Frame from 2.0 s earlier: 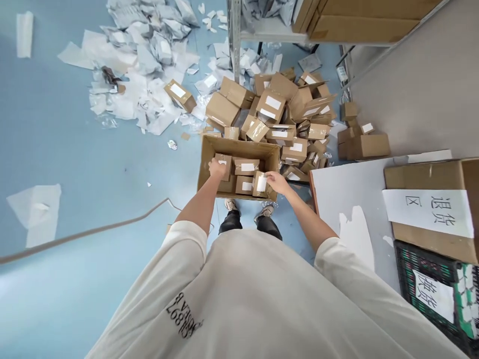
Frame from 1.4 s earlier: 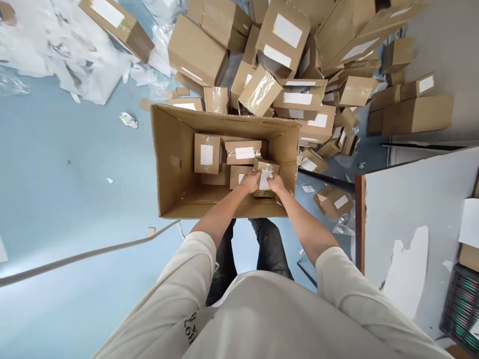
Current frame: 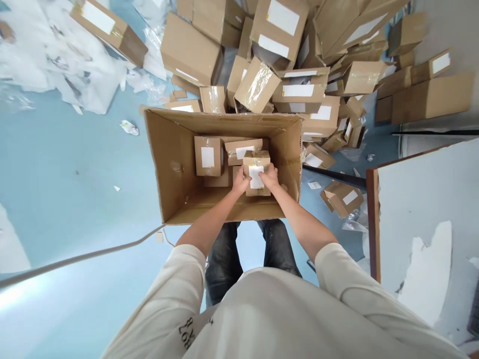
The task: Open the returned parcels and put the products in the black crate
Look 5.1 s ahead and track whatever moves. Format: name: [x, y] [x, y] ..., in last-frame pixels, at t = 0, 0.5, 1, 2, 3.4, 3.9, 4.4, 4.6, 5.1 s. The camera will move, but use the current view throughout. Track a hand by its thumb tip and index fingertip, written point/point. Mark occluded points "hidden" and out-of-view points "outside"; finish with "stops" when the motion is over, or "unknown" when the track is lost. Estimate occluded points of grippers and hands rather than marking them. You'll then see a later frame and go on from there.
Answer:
small taped cardboard parcel with white labels: [257, 174] [269, 164] [468, 203] outside hidden hidden [469, 270] stops
larger cardboard parcel with white labels: [242, 150] [242, 150] [242, 150] hidden [246, 151] [246, 150] [241, 150] [246, 144] [415, 153]
left hand: [251, 180]/[250, 161] [251, 157]/[248, 126] [461, 197]/outside [443, 188]/[450, 178] [237, 162]/[232, 157] [237, 164]/[229, 155] [218, 175]/[209, 155] [199, 166]/[189, 136] [415, 161]/[449, 101]

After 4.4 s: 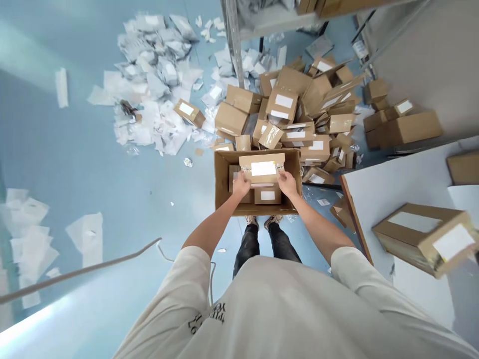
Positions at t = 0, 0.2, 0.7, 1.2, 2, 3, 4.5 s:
small taped cardboard parcel with white labels: [425, 237] [425, 237] [425, 237] [425, 237] [425, 237] [424, 234] [415, 217]
larger cardboard parcel with white labels: [262, 169] [267, 167] [370, 175] [434, 196] [438, 182] [435, 180] [421, 176]
left hand: [249, 181]/[245, 171] [246, 171]/[242, 159] [324, 159]/[330, 141] [381, 193]/[381, 183] [408, 188]/[412, 167] [428, 199]/[431, 200] [411, 195]/[418, 185]
right hand: [280, 178]/[277, 173] [291, 178]/[287, 169] [376, 189]/[378, 175] unknown

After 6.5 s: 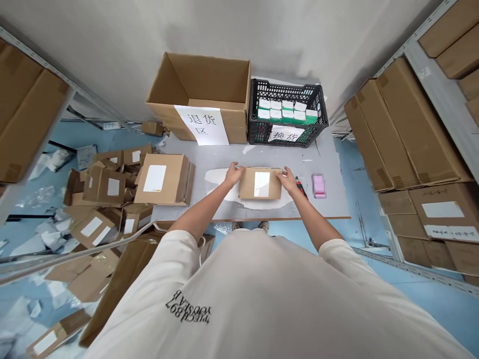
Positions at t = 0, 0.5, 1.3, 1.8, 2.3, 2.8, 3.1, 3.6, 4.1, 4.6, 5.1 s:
small taped cardboard parcel with white labels: [260, 183] [263, 189] [263, 182] [265, 181] [265, 182] [269, 172] [268, 179] [264, 177] [250, 173] [266, 175] [268, 175]
left hand: [244, 167]/[238, 164] [249, 183]/[243, 179] [252, 176]/[242, 165] [251, 179]/[244, 175] [253, 183]/[246, 166] [253, 168]/[247, 160] [250, 179]/[247, 172] [245, 178]/[250, 178] [242, 171]/[243, 165] [253, 175]/[256, 172] [260, 177]/[262, 177]
right hand: [277, 174]/[283, 167] [278, 184]/[281, 184] [278, 179]/[283, 170] unknown

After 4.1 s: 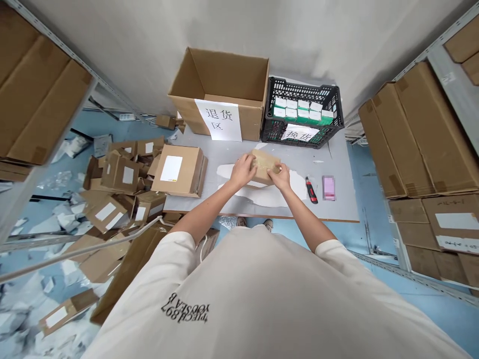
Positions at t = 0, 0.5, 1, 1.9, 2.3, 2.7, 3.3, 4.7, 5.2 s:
small taped cardboard parcel with white labels: [263, 169] [278, 172] [280, 172] [265, 175] [270, 176] [270, 175] [270, 176] [265, 175] [265, 175]
red and black utility knife: [311, 190] [311, 190] [311, 190] [311, 190] [311, 190] [310, 187] [313, 188] [269, 173] [270, 172]
left hand: [255, 166]/[256, 161] [265, 170]/[268, 168] [272, 174]/[274, 174] [245, 176]/[250, 172] [252, 180]/[256, 177] [253, 187]/[258, 182] [252, 188]/[258, 183] [252, 192]/[261, 185] [253, 193]/[261, 184]
right hand: [267, 170]/[275, 166] [289, 172]/[292, 166] [297, 172]/[294, 173] [278, 180]/[280, 176] [287, 184]/[287, 181] [308, 193]/[310, 191] [312, 188]/[314, 187] [269, 174]/[268, 174] [270, 174]/[269, 173]

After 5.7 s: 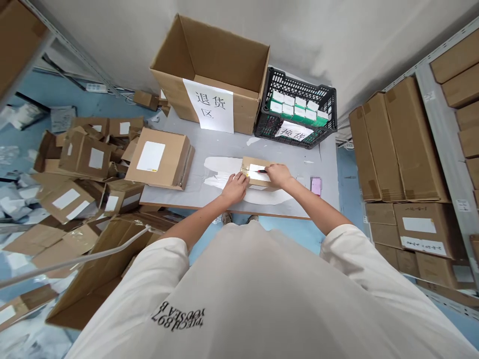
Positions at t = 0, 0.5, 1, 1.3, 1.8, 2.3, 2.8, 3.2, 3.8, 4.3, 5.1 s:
red and black utility knife: [266, 172] [306, 178] [300, 180] [295, 175] [289, 173] [290, 182] [299, 183] [291, 183] [289, 180] [287, 178] [280, 162]
left hand: [243, 189]/[251, 179] [254, 185]/[255, 175] [264, 186]/[267, 174] [263, 187]/[268, 176] [262, 187]/[267, 176] [263, 187]/[268, 176] [268, 177]/[271, 166] [265, 172]/[269, 163] [264, 173]/[269, 161] [263, 175]/[269, 162] [261, 185]/[261, 171]
right hand: [267, 174]/[265, 173] [307, 181]/[304, 181] [300, 182]/[298, 184] [294, 178]/[292, 179] [290, 176]/[289, 178] [287, 185]/[289, 187] [294, 181]/[295, 184] [291, 186]/[288, 181] [288, 184]/[287, 177] [289, 182]/[288, 176] [278, 166]/[277, 162]

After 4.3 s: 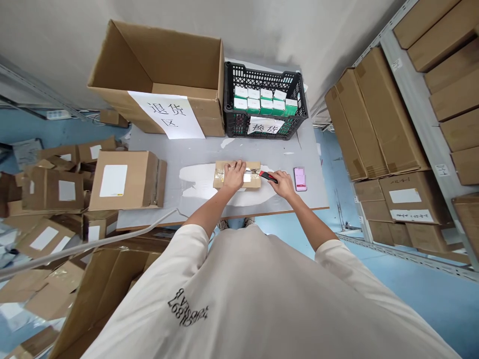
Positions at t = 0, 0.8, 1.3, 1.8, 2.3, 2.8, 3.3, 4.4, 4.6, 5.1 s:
small taped cardboard parcel with white labels: [238, 176] [240, 178] [238, 178] [236, 175] [230, 176] stops
red and black utility knife: [267, 176] [256, 161] [253, 171] [265, 171] [258, 179] [265, 174] [269, 175] [261, 181] stops
left hand: [242, 177]/[247, 163] [242, 188]/[240, 173] [225, 179]/[224, 176] [251, 180]/[242, 162] [238, 190]/[247, 173] [238, 189]/[245, 177] [241, 181]/[244, 168] [241, 176]/[243, 162] stops
right hand: [271, 180]/[269, 173] [256, 165]/[255, 161] [252, 175]/[253, 172] [261, 173]/[265, 172] [253, 175]/[257, 178] [264, 178]/[265, 178] [265, 179]/[269, 180] [262, 185]/[259, 177] stops

